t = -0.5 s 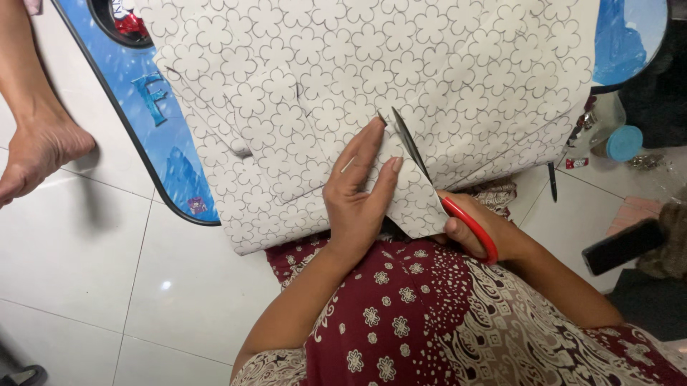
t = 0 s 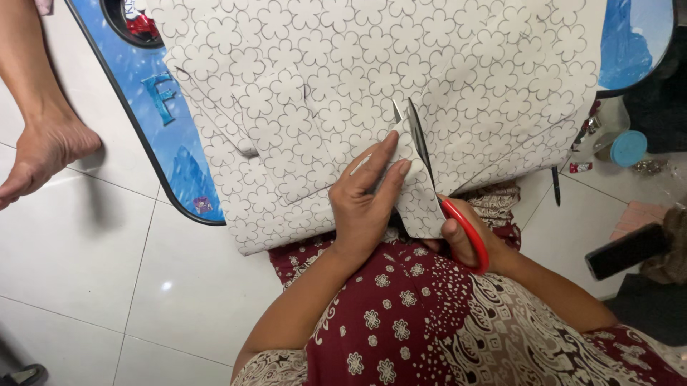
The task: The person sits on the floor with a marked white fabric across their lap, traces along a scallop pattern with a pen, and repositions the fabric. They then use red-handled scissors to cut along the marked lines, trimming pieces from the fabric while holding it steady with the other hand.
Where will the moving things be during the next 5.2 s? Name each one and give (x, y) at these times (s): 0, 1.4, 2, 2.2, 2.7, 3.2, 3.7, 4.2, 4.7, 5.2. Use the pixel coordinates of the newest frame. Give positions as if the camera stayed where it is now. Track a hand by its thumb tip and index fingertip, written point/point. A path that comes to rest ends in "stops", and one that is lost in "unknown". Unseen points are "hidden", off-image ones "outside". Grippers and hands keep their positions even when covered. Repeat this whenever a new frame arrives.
red-handled scissors: (438, 196) (442, 193) (439, 196) (465, 194) (496, 185) (491, 185) (485, 221) (469, 208) stops
small flower-patterned fabric piece: (406, 188) (384, 189) (332, 172) (301, 151) stops
long flower-patterned fabric piece: (492, 118) (482, 127) (469, 128) (469, 128) (471, 131) (472, 129) (413, 107) (425, 116) stops
left hand: (405, 168)/(394, 138) (390, 178)/(387, 146) (338, 146)/(308, 103) (336, 147)/(286, 110) (446, 208)/(429, 154) (467, 176)/(448, 119) (408, 149)/(378, 96) (414, 162)/(387, 109) stops
right hand: (456, 227)/(418, 225) (460, 221)/(448, 223) (462, 235)/(460, 228) (486, 226)/(474, 229) (512, 203)/(491, 222) (499, 209)/(481, 217) (506, 254)/(473, 247) (484, 243)/(454, 230) (491, 243)/(470, 239) (479, 242)/(483, 244)

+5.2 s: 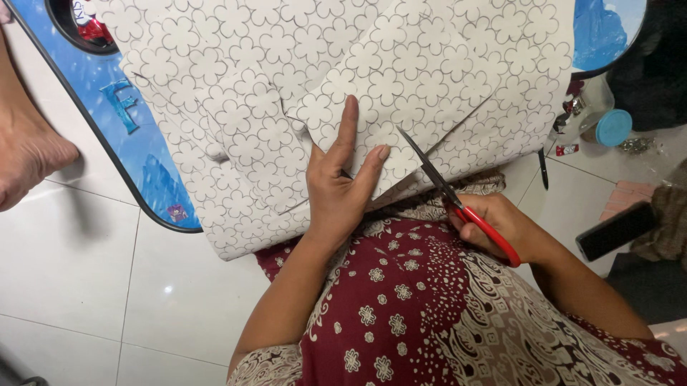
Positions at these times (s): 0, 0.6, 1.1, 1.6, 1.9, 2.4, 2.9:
red-handled scissors: (451, 197) (446, 195) (442, 196) (442, 194) (441, 191) (441, 199) (429, 185)
long flower-patterned fabric piece: (399, 103) (414, 118) (416, 122) (415, 119) (415, 116) (415, 118) (430, 131)
left hand: (388, 154)/(353, 101) (396, 158)/(359, 101) (400, 168)/(365, 114) (397, 166)/(359, 113) (395, 164)/(357, 109) (377, 144)/(349, 101) (390, 162)/(366, 119)
right hand: (462, 231)/(468, 233) (461, 224)/(447, 227) (454, 224)/(441, 224) (446, 220)/(450, 224) (444, 218)/(452, 224) (443, 223)/(443, 226) (442, 213)/(410, 206)

